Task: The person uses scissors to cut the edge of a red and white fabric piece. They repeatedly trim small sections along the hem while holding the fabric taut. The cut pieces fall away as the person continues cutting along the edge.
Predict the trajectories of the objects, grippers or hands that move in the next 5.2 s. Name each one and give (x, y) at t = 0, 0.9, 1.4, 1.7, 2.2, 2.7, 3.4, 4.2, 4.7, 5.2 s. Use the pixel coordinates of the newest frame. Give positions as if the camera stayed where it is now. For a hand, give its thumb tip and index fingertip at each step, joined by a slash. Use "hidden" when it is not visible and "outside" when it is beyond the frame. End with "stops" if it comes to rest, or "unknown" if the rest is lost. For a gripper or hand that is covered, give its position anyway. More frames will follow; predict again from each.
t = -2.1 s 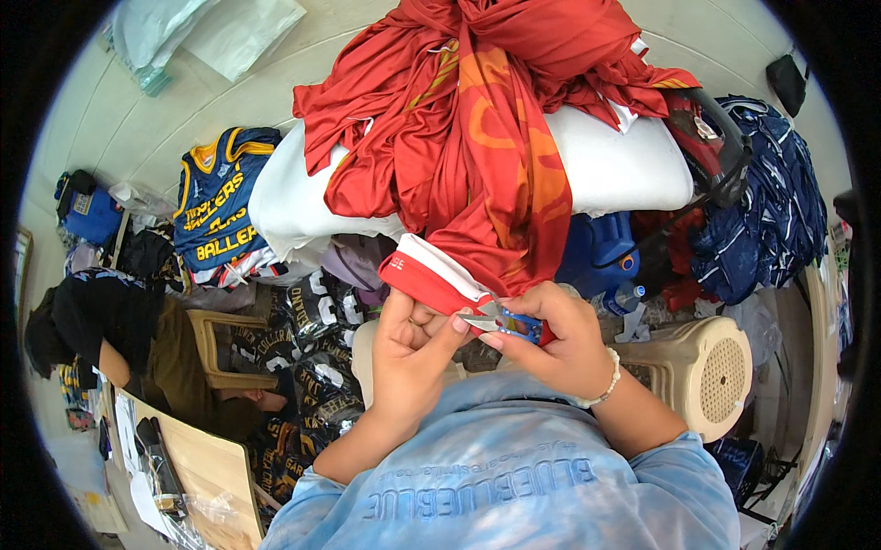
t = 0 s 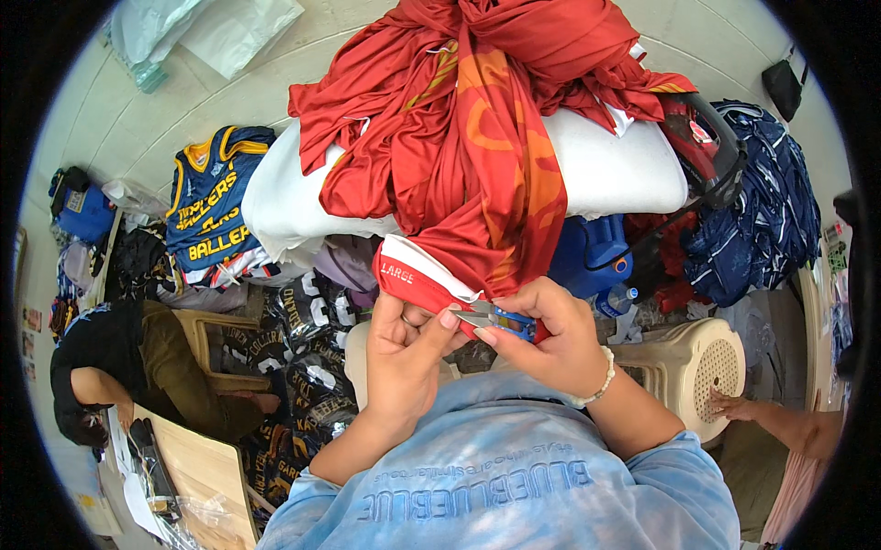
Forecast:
red and white jersey with orange print: (468, 245) (481, 243) (470, 239) (459, 234) (461, 231) stops
blue-handled thread snips: (496, 319) (470, 389) (549, 335) (523, 323) (511, 316) (498, 314) (498, 313) (510, 314) (501, 313) (486, 308)
left hand: (448, 312)/(428, 268) (440, 306)/(428, 259) (324, 255)/(352, 224) (435, 302)/(395, 233) (446, 296)/(404, 239) (444, 297)/(402, 239) (444, 298)/(402, 240) (430, 289)/(393, 239) (430, 292)/(397, 240) (432, 298)/(401, 244)
right hand: (484, 337)/(505, 310) (479, 396)/(471, 380) (527, 358)/(534, 344) (501, 344)/(510, 330) (499, 337)/(519, 311) (487, 336)/(504, 303) (483, 332)/(502, 303) (479, 329)/(488, 306) (486, 336)/(501, 306) (472, 333)/(486, 299)

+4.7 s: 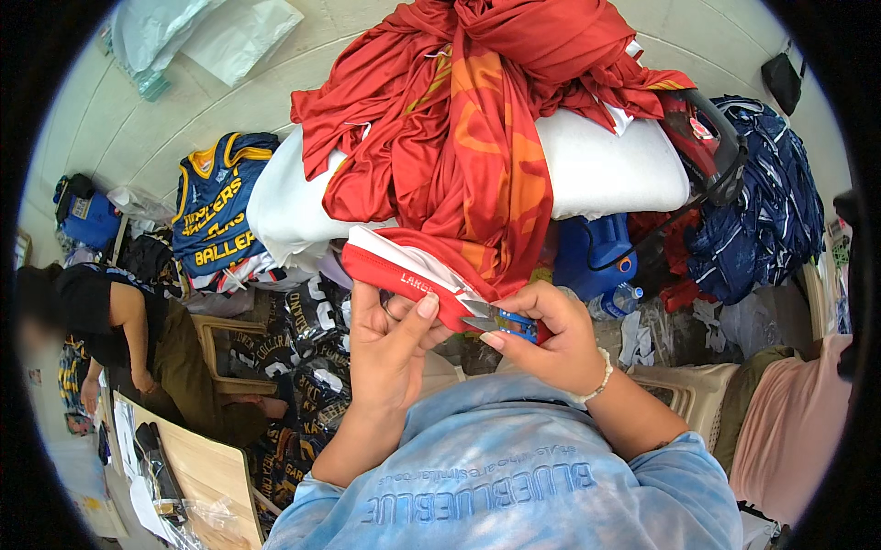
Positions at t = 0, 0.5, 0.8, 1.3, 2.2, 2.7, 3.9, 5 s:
blue-handled thread snips: (502, 320) (488, 316) (490, 315) (500, 322) (482, 310) (483, 312) (485, 315) (490, 316)
right hand: (489, 344)/(503, 313) (474, 341)/(488, 307) (475, 336)/(490, 308) (475, 340)/(487, 322) (467, 335)/(485, 305) (466, 338)/(484, 303) (470, 335)/(490, 308) (475, 338)/(490, 308)

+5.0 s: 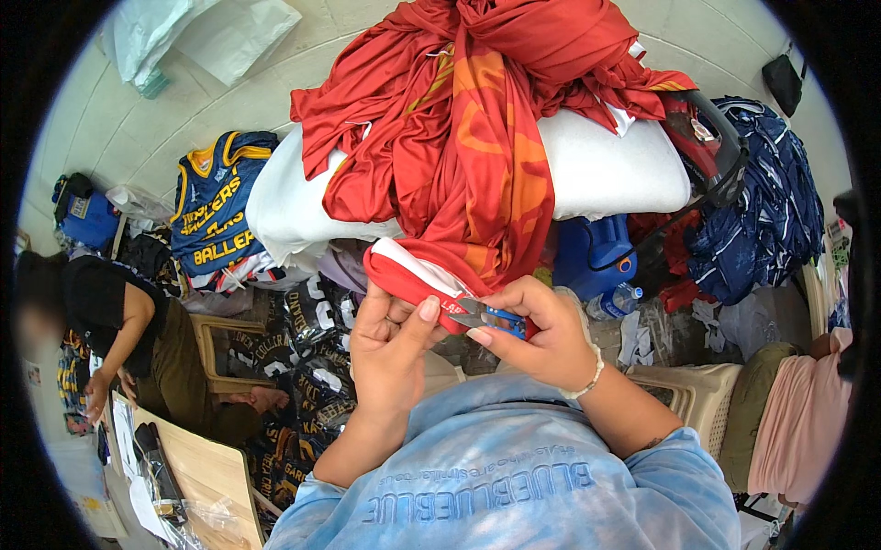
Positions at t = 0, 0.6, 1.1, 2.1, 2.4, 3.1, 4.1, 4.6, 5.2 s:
blue-handled thread snips: (491, 318) (489, 319) (489, 318) (463, 402) (533, 357) (519, 314) (473, 332) (479, 324) (480, 320)
left hand: (431, 303)/(409, 255) (438, 310)/(414, 257) (444, 317)/(422, 262) (428, 310)/(428, 283) (398, 293)/(414, 287) (416, 302)/(375, 244) (411, 301)/(383, 247) (411, 300)/(377, 244) (424, 308)/(391, 249)
right hand: (477, 340)/(492, 310) (475, 340)/(491, 311) (474, 338)/(491, 310) (472, 407)/(464, 395) (502, 386)/(514, 363) (486, 336)/(496, 330) (463, 361)/(472, 323) (469, 345)/(483, 312) (467, 344)/(484, 307)

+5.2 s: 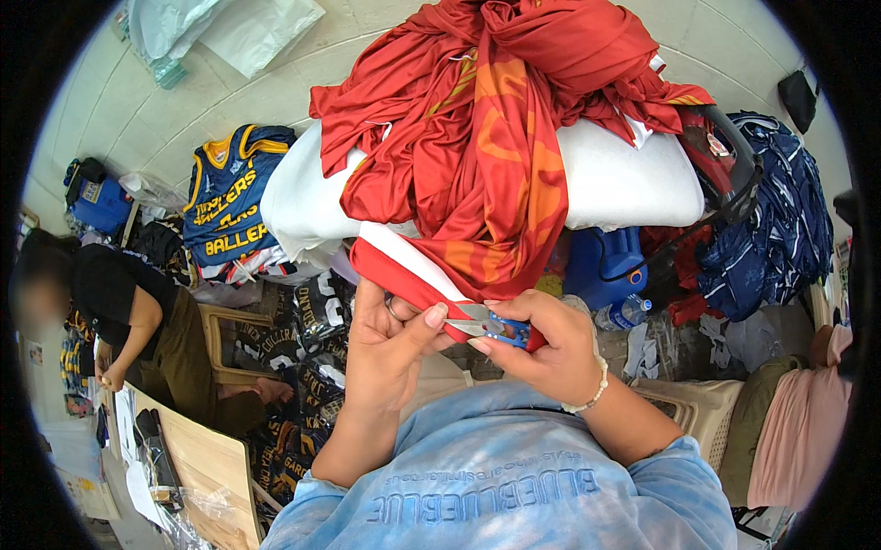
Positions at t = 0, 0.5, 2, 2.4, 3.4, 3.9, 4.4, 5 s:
blue-handled thread snips: (493, 326) (489, 327) (519, 315) (499, 323) (491, 318) (497, 324) (459, 415) (518, 341)
left hand: (439, 311)/(408, 251) (431, 311)/(396, 250) (421, 296)/(388, 244) (428, 300)/(391, 241) (444, 312)/(405, 250) (445, 302)/(413, 247) (431, 311)/(434, 298) (394, 290)/(387, 247)
right hand: (479, 349)/(498, 313) (475, 349)/(493, 316) (509, 335)/(520, 313) (488, 347)/(501, 319) (478, 336)/(496, 313) (473, 340)/(487, 315) (470, 416)/(469, 400) (503, 354)/(511, 344)

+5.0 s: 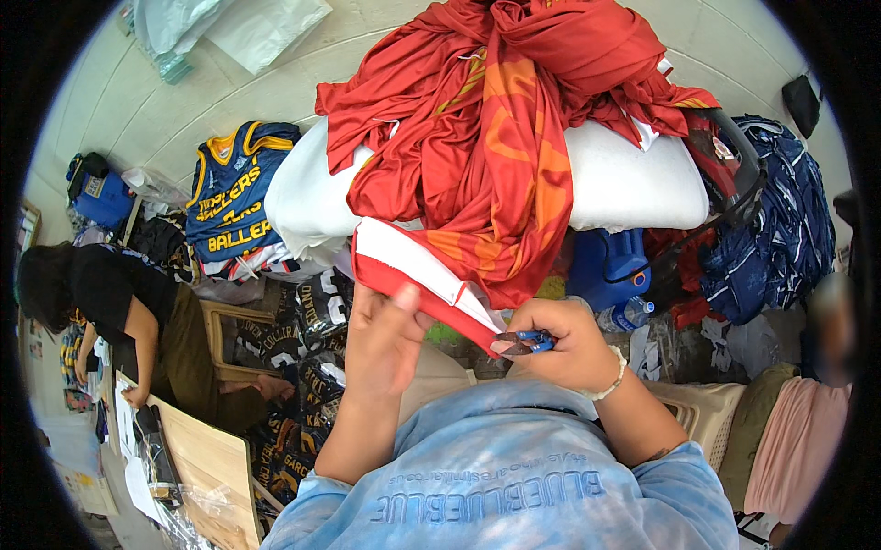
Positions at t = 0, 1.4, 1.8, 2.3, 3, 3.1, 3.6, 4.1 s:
blue-handled thread snips: (524, 341) (502, 336) (504, 326) (506, 326) (513, 329) (521, 327) (513, 326) (508, 324)
left hand: (402, 288)/(394, 245) (455, 326)/(429, 272) (454, 321)/(428, 265) (458, 324)/(433, 265) (449, 313)/(424, 262) (434, 303)/(416, 259) (445, 311)/(430, 264) (466, 326)/(452, 276)
right hand: (509, 354)/(517, 344) (489, 354)/(507, 327) (489, 349)/(507, 321) (492, 349)/(511, 324) (486, 350)/(499, 329) (490, 348)/(503, 322) (496, 350)/(515, 320) (492, 346)/(515, 319)

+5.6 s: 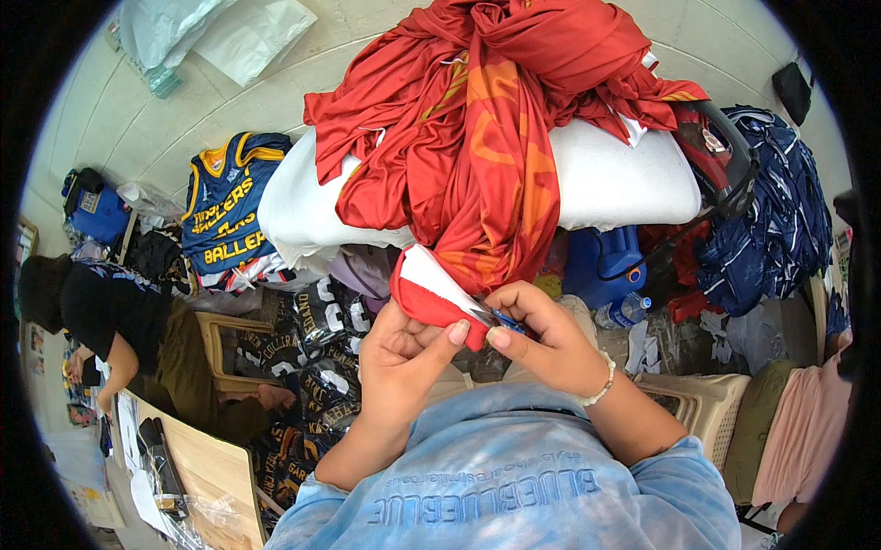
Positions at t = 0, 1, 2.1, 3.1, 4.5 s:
red and white jersey with orange print: (479, 247) (481, 249) (481, 248) (486, 271) (476, 253)
blue-handled thread snips: (501, 320) (494, 330) (501, 329) (614, 261) (527, 337)
left hand: (457, 328)/(445, 281) (449, 325)/(432, 272) (455, 329)/(437, 272) (366, 308)/(391, 312) (436, 305)/(432, 271)
right hand: (485, 340)/(496, 325) (483, 352)/(501, 323) (484, 349)/(511, 333) (579, 283)/(583, 281) (490, 357)/(515, 337)

